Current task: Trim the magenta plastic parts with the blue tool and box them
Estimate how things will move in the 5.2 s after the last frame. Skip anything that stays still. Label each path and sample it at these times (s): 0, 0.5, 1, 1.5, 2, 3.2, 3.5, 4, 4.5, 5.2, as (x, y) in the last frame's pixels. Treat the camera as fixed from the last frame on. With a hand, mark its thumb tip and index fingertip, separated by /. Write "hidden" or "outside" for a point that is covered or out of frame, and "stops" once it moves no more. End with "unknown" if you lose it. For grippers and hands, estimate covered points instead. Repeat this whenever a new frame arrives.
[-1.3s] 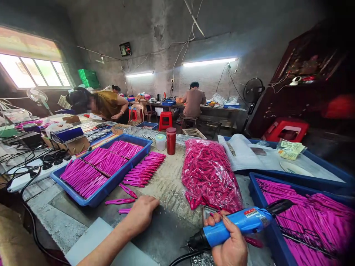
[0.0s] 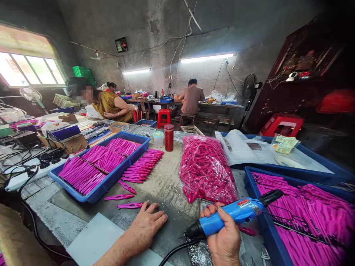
magenta plastic clip: (131, 206) (131, 206) (131, 206) (131, 206) (131, 206) (137, 205) (136, 206) (142, 206) (149, 205) (152, 204)
left hand: (157, 223)/(167, 222) (150, 213)/(163, 208) (156, 222)/(170, 219) (150, 217)/(165, 211) (151, 206)/(164, 201) (130, 207)/(140, 202) (137, 206)/(140, 207) (144, 208)/(144, 211) (150, 207)/(150, 212) (151, 207)/(152, 210)

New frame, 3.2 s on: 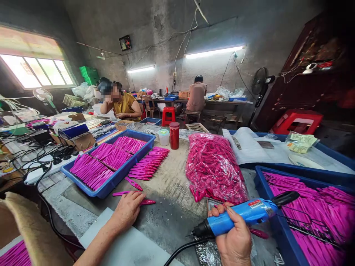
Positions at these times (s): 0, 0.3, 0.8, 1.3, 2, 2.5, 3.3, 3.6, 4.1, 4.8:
magenta plastic clip: (144, 202) (145, 203) (151, 203) (157, 202) (159, 201) stops
left hand: (137, 203)/(147, 199) (144, 203)/(146, 203) (151, 204)/(151, 207) (156, 203)/(156, 209) (158, 204)/(158, 206) (158, 205)/(159, 206) (158, 202)/(159, 206) (157, 203)/(158, 208) (158, 205)/(159, 207) (158, 202)/(159, 206)

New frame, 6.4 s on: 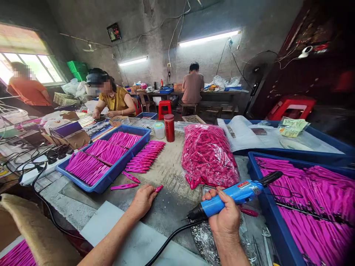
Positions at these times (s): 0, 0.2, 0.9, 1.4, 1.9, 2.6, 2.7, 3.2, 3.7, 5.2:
blue electric screwdriver: (229, 197) (230, 198) (230, 197) (230, 197) (229, 197) (214, 185) (202, 178) (175, 164) (172, 164) (164, 164)
right hand: (219, 190)/(219, 190) (219, 190)/(219, 190) (219, 190)/(219, 190) (219, 190)/(219, 190) (219, 190)/(219, 190) (197, 182)/(204, 180) (186, 177)/(194, 174) (161, 166)/(170, 162) (159, 167)/(167, 163) (150, 170)/(158, 166)

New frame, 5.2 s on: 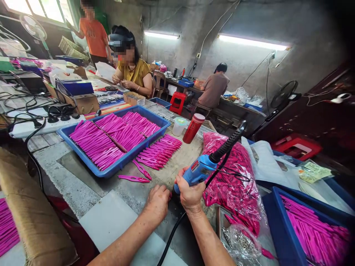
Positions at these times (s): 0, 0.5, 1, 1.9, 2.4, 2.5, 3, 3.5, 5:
blue electric screwdriver: (195, 173) (240, 201) (252, 210) (248, 209) (247, 209) (247, 209) (247, 209) (247, 208) (245, 207)
magenta plastic clip: (170, 193) (172, 197) (175, 207) (175, 206) (175, 206) (175, 207) (175, 206) (172, 199) (173, 202)
left hand: (168, 195)/(168, 200) (167, 199)/(168, 205) (171, 208)/(169, 213) (172, 206)/(170, 212) (171, 207)/(169, 212) (171, 207)/(169, 212) (171, 206)/(169, 212) (171, 200)/(168, 205) (171, 203)/(167, 208)
right hand: (178, 174)/(185, 171) (219, 191)/(226, 189) (231, 199)/(236, 197) (231, 199)/(232, 198) stops

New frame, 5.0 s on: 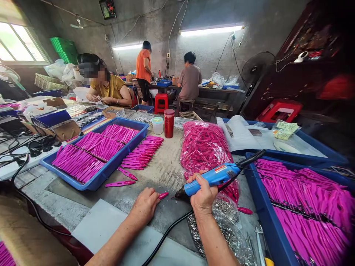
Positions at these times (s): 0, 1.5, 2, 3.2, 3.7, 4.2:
blue electric screwdriver: (211, 178) (212, 178) (212, 178) (211, 178) (210, 178) (185, 169)
right hand: (198, 174)/(203, 173) (199, 174)/(203, 173) (199, 175)/(203, 173) (199, 174)/(202, 173) (196, 174)/(200, 172) (170, 170)/(177, 166)

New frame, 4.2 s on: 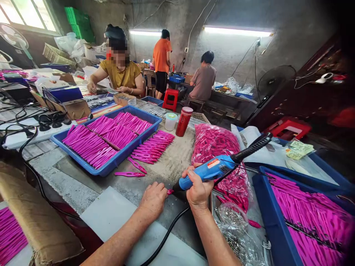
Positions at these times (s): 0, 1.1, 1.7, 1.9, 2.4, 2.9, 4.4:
blue electric screwdriver: (206, 171) (203, 170) (191, 166) (185, 161) (196, 167) (237, 193) (239, 194)
magenta plastic clip: (169, 192) (169, 193) (169, 193) (170, 192) (169, 192) (150, 199) (131, 195)
magenta plastic clip: (130, 174) (130, 174) (130, 174) (130, 174) (130, 174) (130, 174) (172, 195)
left hand: (164, 194)/(164, 198) (165, 194)/(165, 198) (165, 194)/(165, 198) (165, 194)/(166, 198) (166, 193)/(166, 197) (150, 197)/(145, 203) (170, 197)/(167, 200)
right hand: (191, 170)/(196, 167) (187, 169)/(193, 166) (174, 168)/(181, 165) (168, 166)/(174, 163) (178, 167)/(186, 164) (217, 185)/(222, 183) (225, 186)/(227, 185)

